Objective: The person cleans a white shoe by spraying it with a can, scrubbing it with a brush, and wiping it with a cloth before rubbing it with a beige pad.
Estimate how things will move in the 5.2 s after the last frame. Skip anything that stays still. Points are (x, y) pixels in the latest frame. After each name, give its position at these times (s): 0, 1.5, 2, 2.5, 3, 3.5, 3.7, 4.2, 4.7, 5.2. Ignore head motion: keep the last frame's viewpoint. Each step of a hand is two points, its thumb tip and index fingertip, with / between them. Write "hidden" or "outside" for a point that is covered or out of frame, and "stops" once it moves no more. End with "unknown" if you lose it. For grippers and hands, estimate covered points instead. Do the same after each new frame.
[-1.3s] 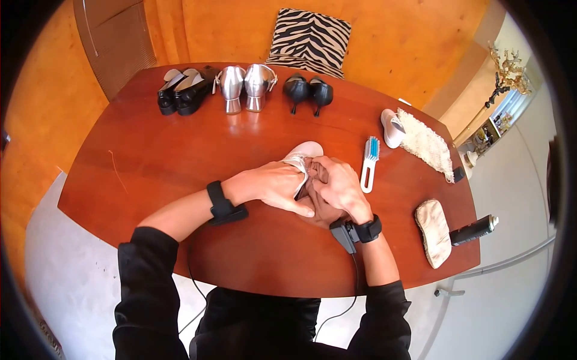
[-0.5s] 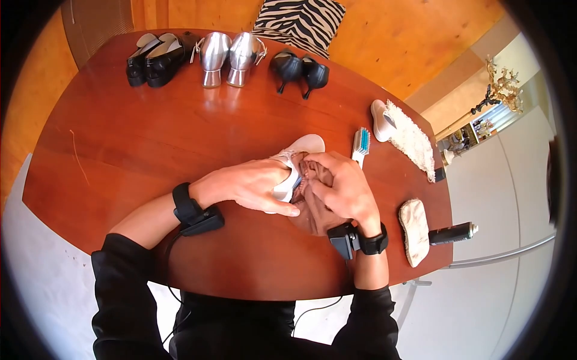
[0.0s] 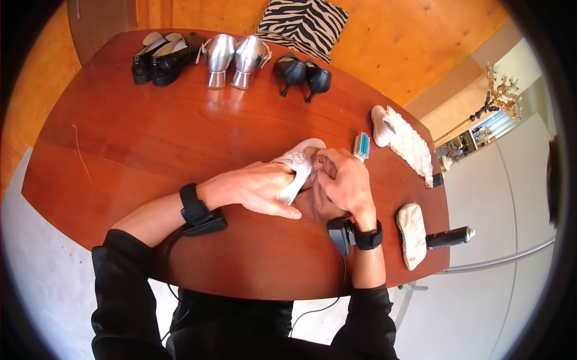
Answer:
white lace-up sneaker: (293, 167) (297, 165) (291, 160) (290, 160) (287, 161) (281, 141) (288, 156) (284, 153) (285, 150) (285, 146)
brown cloth: (316, 193) (318, 188) (302, 207) (310, 197) (305, 200) (305, 201) (306, 193) (303, 190) (305, 189) (296, 188)
left hand: (295, 217)/(279, 191) (293, 216)/(279, 193) (298, 219)/(297, 198) (300, 211)/(281, 198) (299, 177)/(280, 191) (294, 144)/(301, 170) (285, 120)/(308, 144) (282, 116)/(301, 130) (276, 108)/(305, 138) (275, 109)/(300, 141)
right hand: (322, 172)/(322, 155) (323, 165)/(327, 147) (302, 195)/(298, 173) (305, 184)/(306, 165) (310, 181)/(312, 164) (311, 192)/(312, 172) (317, 184)/(323, 162) (317, 182)/(322, 158) (319, 182)/(325, 157) (309, 187)/(312, 162)

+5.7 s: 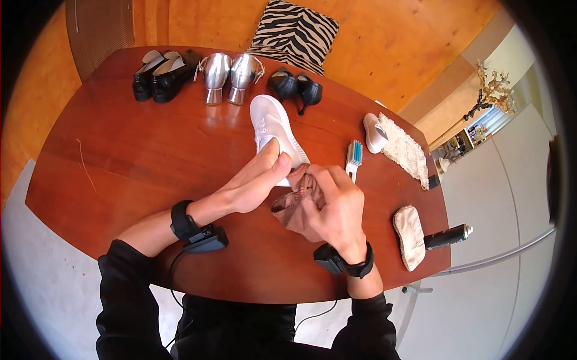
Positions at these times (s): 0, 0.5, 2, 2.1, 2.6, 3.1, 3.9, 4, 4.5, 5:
white lace-up sneaker: (278, 135) (291, 161) (288, 187) (289, 186) (285, 176) (284, 178) (288, 190) (287, 198) (294, 191) (290, 203)
brown cloth: (296, 201) (311, 206) (312, 207) (313, 204) (301, 209) (298, 206) (308, 199) (295, 194) (315, 196) (302, 200)
left hand: (285, 155)/(287, 161) (300, 190)/(289, 203) (298, 246)/(277, 216) (297, 245)/(276, 216) (291, 237)/(278, 222) (295, 234)/(276, 226) (295, 240)/(282, 219) (292, 242)/(279, 222) (294, 248)/(286, 223) (297, 250)/(278, 230)
right hand: (309, 194)/(312, 170) (310, 198)/(309, 176) (313, 188)/(314, 175) (318, 181)/(319, 169) (301, 203)/(298, 187) (297, 199)/(297, 181) (311, 184)/(310, 171) (301, 194)/(296, 178) (314, 178)/(314, 167) (302, 194)/(300, 181)

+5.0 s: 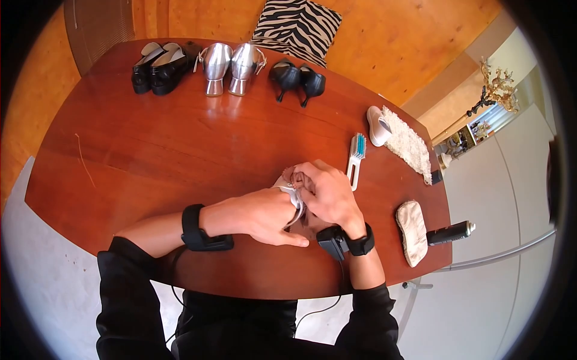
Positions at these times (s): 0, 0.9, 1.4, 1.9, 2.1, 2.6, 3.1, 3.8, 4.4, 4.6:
white lace-up sneaker: (292, 196) (285, 181) (280, 183) (285, 177) (277, 183) (263, 177) (275, 176) (277, 172) (271, 182) (273, 178)
brown cloth: (305, 193) (316, 196) (298, 204) (306, 198) (304, 206) (286, 205) (297, 197) (272, 189) (297, 205) (297, 200)
left hand: (300, 245)/(280, 224) (287, 211)/(265, 197) (286, 212)/(272, 198) (298, 195)/(270, 200) (291, 185)/(262, 189) (288, 139)/(291, 166) (286, 136)/(296, 163) (268, 149)/(292, 168) (262, 154)/(286, 166) (274, 162)/(286, 166)
right hand: (305, 187)/(303, 173) (324, 168)/(327, 160) (299, 178)/(298, 164) (317, 170)/(321, 163) (312, 176)/(315, 170) (286, 186)/(285, 169) (306, 174)/(309, 160) (275, 196)/(276, 178) (298, 183)/(304, 166) (305, 176)/(315, 161)

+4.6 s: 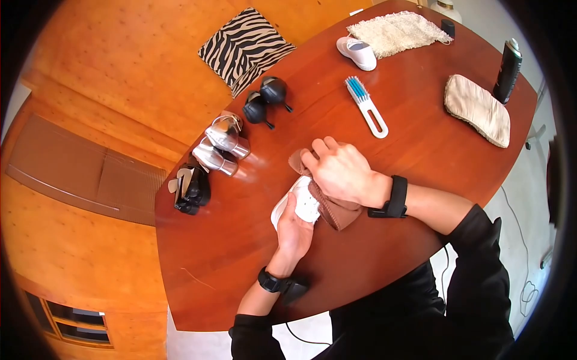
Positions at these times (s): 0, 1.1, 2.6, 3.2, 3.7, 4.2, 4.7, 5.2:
white lace-up sneaker: (299, 200) hidden (304, 184) (301, 193) (296, 185) (285, 200) (279, 208) (286, 201)
brown cloth: (330, 200) (286, 195) (282, 213) (280, 232) (277, 207) (330, 192) (293, 187) (314, 185)
right hand: (320, 176)/(314, 159) (302, 207)/(287, 193) (302, 234)/(283, 225) (301, 237)/(289, 229) (303, 223)/(285, 214) (320, 173)/(309, 162) (305, 209)/(292, 199) (316, 188)/(311, 173)

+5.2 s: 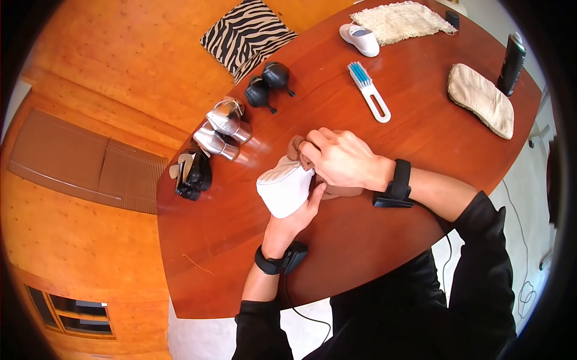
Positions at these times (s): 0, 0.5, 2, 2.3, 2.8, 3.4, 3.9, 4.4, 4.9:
white lace-up sneaker: (287, 183) (273, 189) (269, 176) (288, 170) (287, 174) (289, 167) (303, 175) (302, 168) (315, 167)
brown cloth: (316, 167) (291, 171) (315, 187) (339, 174) (333, 188) (338, 175) (341, 175) (340, 199) (352, 192)
left hand: (324, 185)/(318, 169) (317, 185)/(307, 166) (311, 185)/(305, 175) (280, 160)/(292, 153) (277, 159)/(293, 153) (296, 178)/(273, 182) (299, 185)/(292, 193) (319, 204)/(303, 189) (293, 178)/(313, 164)
right hand: (318, 170)/(313, 154) (310, 186)/(300, 176) (312, 181)/(304, 169) (331, 152)/(323, 140) (322, 169)/(314, 159) (333, 157)/(326, 143) (333, 152)/(328, 143) (328, 176)/(315, 161) (335, 173)/(326, 166)

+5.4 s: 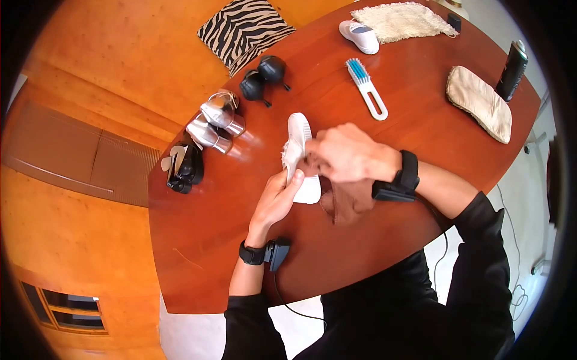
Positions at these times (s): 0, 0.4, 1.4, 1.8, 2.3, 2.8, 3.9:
white lace-up sneaker: (298, 157) (297, 156) (297, 156) (308, 167) (306, 162) (304, 159) (260, 156)
brown cloth: (341, 193) (307, 190) (333, 203) (337, 177) (333, 207) (346, 182) (287, 210)
left hand: (297, 169)/(303, 181) (290, 165)/(303, 183) (283, 164)/(303, 181) (301, 175)/(303, 191) (282, 173)/(307, 195) (260, 167)/(310, 163) (194, 182)/(250, 143)
right hand: (327, 164)/(321, 157) (318, 197)/(308, 184) (319, 173)/(315, 164) (326, 145)/(322, 135) (323, 185)/(313, 176) (321, 212)/(317, 203) (302, 217)/(301, 208)

